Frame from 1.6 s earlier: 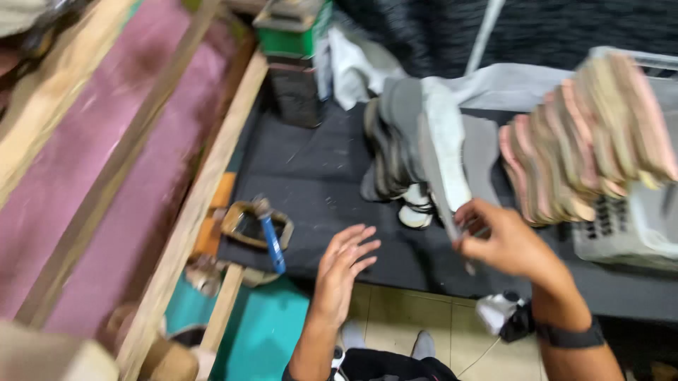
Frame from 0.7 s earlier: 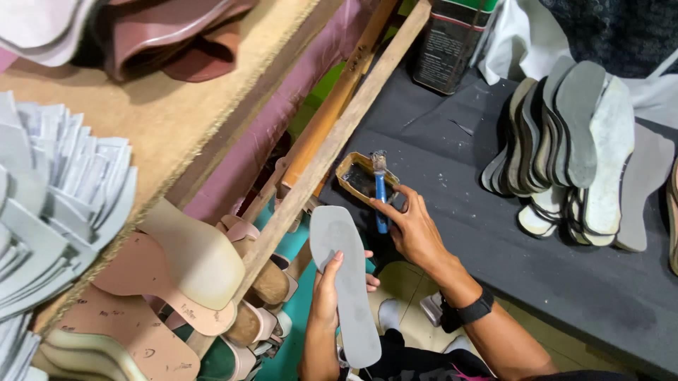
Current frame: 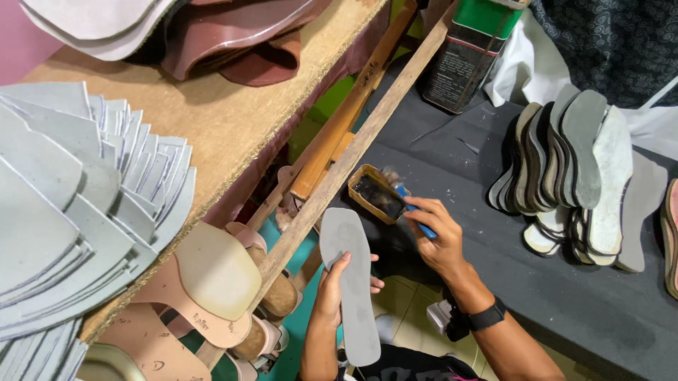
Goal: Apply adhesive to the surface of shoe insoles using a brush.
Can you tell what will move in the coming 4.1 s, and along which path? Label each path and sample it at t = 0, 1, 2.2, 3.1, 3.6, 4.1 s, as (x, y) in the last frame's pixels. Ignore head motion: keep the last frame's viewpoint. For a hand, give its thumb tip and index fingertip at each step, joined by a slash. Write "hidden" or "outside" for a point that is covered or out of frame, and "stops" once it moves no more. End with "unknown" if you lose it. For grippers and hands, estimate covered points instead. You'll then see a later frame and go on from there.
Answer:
grey insole: (352, 284) (351, 281) (443, 293) (578, 351) (598, 374) (581, 373)
blue-handled glue brush: (411, 205) (419, 201) (532, 254) outside outside outside
left hand: (345, 252)/(365, 249) (344, 250)/(364, 248) (414, 256)/(458, 256) (554, 312)/(593, 318) (564, 333)/(606, 338) (543, 330)/(591, 335)
right hand: (406, 219)/(408, 213) (430, 204)/(432, 196) (551, 259)/(559, 252) outside outside outside

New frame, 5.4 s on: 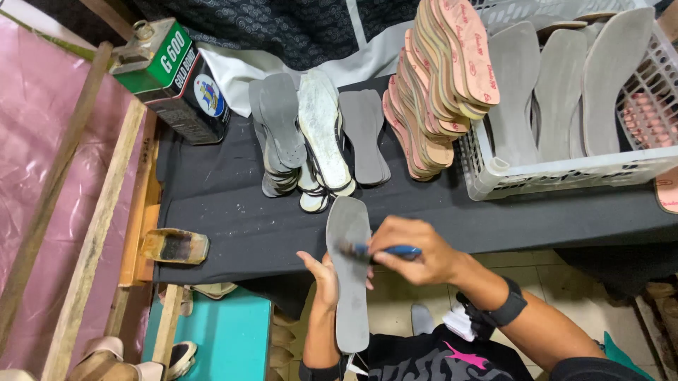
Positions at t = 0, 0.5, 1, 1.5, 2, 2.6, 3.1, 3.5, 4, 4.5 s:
grey insole: (351, 273) (345, 274) (337, 267) (342, 276) (343, 274) (336, 277) (336, 279) (340, 274) (327, 257) (335, 247)
blue-handled glue brush: (378, 251) (377, 259) (372, 278) (381, 254) (380, 258) (366, 277) (357, 263) (371, 227) (366, 267) (358, 268)
left hand: (295, 253)/(362, 242) (288, 254)/(359, 234) (290, 240)/(344, 221) (307, 247)/(355, 240) (310, 243)/(350, 228) (301, 246)/(337, 228) (301, 246)/(341, 230) (307, 243)/(348, 228) (296, 244)/(327, 219) (312, 244)/(342, 235)
right hand: (380, 258)/(374, 251) (378, 268)/(373, 260) (375, 288)/(368, 280) (394, 273)/(379, 262) (389, 273)/(376, 266) (365, 292)/(360, 287) (367, 281)/(352, 272) (370, 236)/(368, 228) (371, 275)/(366, 271) (360, 276)/(354, 270)

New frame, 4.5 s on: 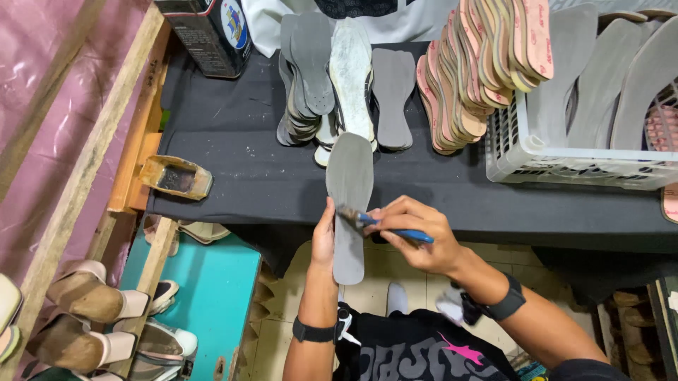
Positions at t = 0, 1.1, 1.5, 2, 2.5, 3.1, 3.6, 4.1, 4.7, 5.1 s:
grey insole: (350, 207) (285, 178) (258, 169) (249, 165) (253, 158) (252, 157) (249, 156) (240, 158) (233, 161) (231, 161)
blue-handled glue brush: (385, 225) (303, 201) (272, 197) (250, 188) (249, 184) (229, 205) (221, 209) (213, 215) (219, 225) (220, 229)
left hand: (328, 199)/(359, 198) (264, 169)/(291, 159) (235, 162)/(262, 152) (227, 159)/(253, 150) (231, 153)/(260, 144) (232, 151)/(261, 148) (229, 152)/(258, 147) (220, 154)/(249, 149) (213, 158)/(239, 149) (209, 159)/(237, 152)
right hand: (383, 234)/(381, 226) (311, 219)/(296, 207) (271, 207)/(266, 199) (252, 200)/(243, 190) (252, 196)/(243, 186) (230, 220)/(220, 210) (229, 228)/(211, 216) (219, 232)/(204, 223) (219, 241)/(210, 233) (224, 246)/(211, 238)

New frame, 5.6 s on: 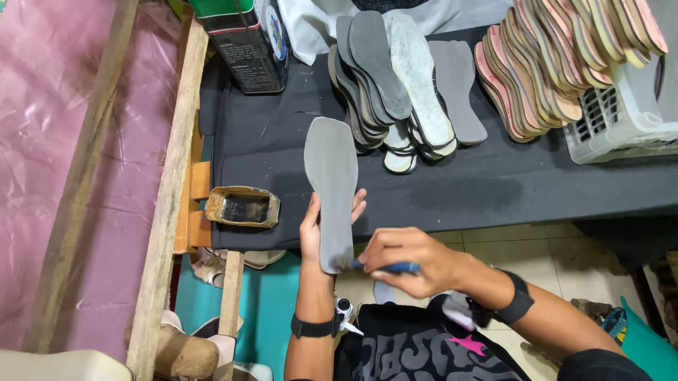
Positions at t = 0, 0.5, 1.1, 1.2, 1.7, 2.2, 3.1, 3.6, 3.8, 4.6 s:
grey insole: (334, 194) (352, 217) (388, 233) (385, 238) (352, 247) (270, 274) (248, 291) (299, 265) (363, 238) outside
blue-handled glue brush: (375, 266) (397, 203) (448, 234) (457, 275) (416, 285) (320, 219) (247, 207) (250, 223) stops
left hand: (312, 194)/(340, 180) (334, 217)/(351, 208) (372, 233)/(387, 220) (368, 238)/(390, 227) (335, 253)/(361, 238) (245, 285)/(263, 266) (218, 296)/(240, 276) (273, 261)/(293, 248) (345, 226)/(365, 219) outside
right hand: (375, 277)/(372, 273) (403, 218)/(392, 207) (462, 249)/(452, 234) (466, 284)/(458, 280) (427, 290)/(415, 288) (318, 226)/(313, 224) (273, 244)/(241, 237) (330, 215)/(321, 199) (411, 192)/(408, 173) outside

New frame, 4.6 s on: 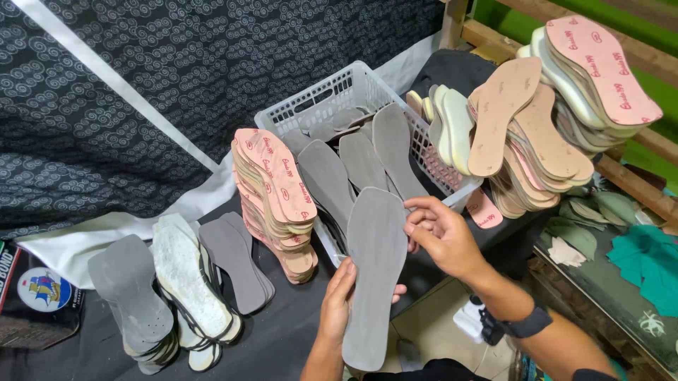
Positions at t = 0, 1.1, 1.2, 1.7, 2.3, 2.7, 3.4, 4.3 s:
grey insole: (374, 275) (347, 119) (336, 134) (346, 186) (337, 190) stops
grey insole: (235, 262) (235, 262) (235, 262) (235, 262) (235, 262) (235, 262) (229, 249) outside
left hand: (351, 264)/(372, 256) (294, 275)/(305, 247) (295, 272)/(307, 247) (304, 273)/(316, 252) (229, 334)/(244, 313) outside/(170, 373) outside outside
right hand: (410, 229)/(407, 206) (364, 56)/(347, 44) (351, 75)/(342, 72) (355, 138)/(347, 137) (328, 202)/(318, 187) (248, 288)/(247, 283) (245, 289)/(261, 267) outside

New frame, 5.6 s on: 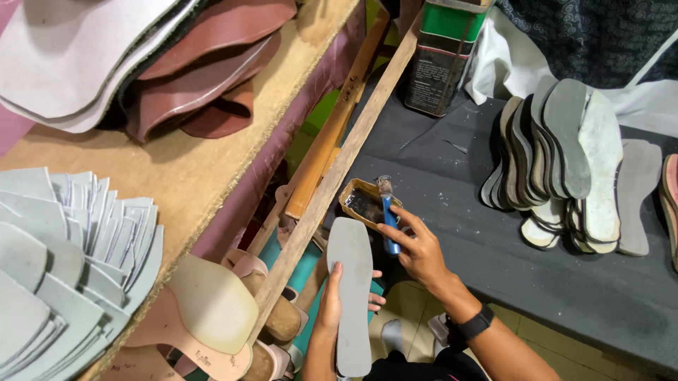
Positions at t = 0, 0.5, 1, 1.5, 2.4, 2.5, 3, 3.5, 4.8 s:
blue-handled glue brush: (389, 215) (397, 218) (401, 219) (411, 221) outside outside outside outside outside
grey insole: (352, 294) (350, 276) (348, 274) (356, 275) (543, 292) (582, 300) (661, 325) (663, 338) (623, 336)
left hand: (334, 263)/(366, 262) (331, 247)/(362, 244) (331, 246)/(360, 243) (322, 247)/(372, 240) (520, 248)/(565, 261) (558, 255)/(602, 270) (643, 290)/(664, 310) (638, 291)/(671, 311) (597, 289)/(622, 312)
right hand: (395, 240)/(380, 224) (394, 224)/(396, 215) (395, 226)/(397, 215) (416, 221)/(418, 215) outside outside outside outside outside

